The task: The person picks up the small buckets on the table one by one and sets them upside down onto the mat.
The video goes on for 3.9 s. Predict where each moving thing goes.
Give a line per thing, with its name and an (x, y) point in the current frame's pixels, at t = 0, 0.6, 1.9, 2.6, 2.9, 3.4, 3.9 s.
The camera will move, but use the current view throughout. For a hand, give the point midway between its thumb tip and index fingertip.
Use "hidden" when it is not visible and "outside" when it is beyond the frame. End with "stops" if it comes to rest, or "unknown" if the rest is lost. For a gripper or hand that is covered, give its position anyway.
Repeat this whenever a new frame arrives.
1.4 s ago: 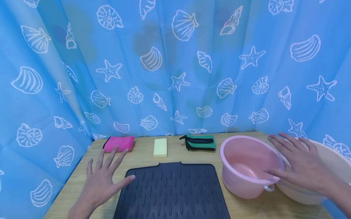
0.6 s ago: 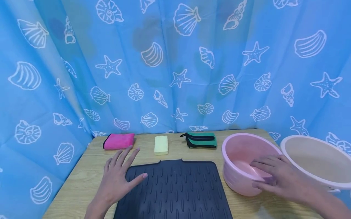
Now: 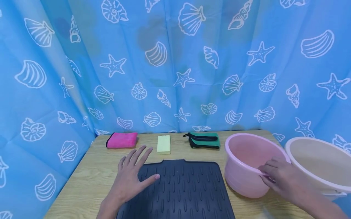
small pink bucket: (254, 165) (242, 156) (209, 141) (196, 141) (190, 139) (184, 143) (166, 149)
right hand: (258, 172) (254, 161) (234, 149) (222, 149) (218, 150) (211, 156) (215, 169)

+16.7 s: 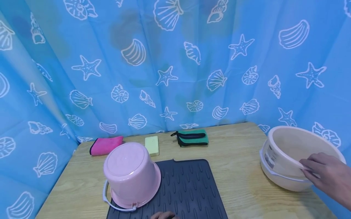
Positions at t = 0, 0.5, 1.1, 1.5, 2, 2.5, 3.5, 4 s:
cream bucket with label: (299, 158) (273, 155) (244, 150) (231, 149) (223, 149) (215, 149) (200, 146) (191, 143)
right hand: (297, 165) (283, 162) (263, 155) (255, 153) (247, 149) (240, 148) (226, 147) (224, 163)

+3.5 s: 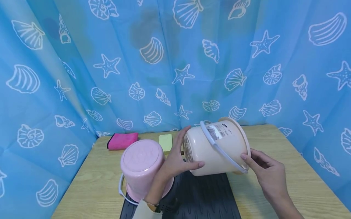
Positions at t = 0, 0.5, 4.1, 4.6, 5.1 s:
cream bucket with label: (217, 148) (208, 145) (205, 164) stops
left hand: (198, 142) (192, 138) (219, 147) (220, 146) (191, 151)
right hand: (244, 150) (242, 166) unknown

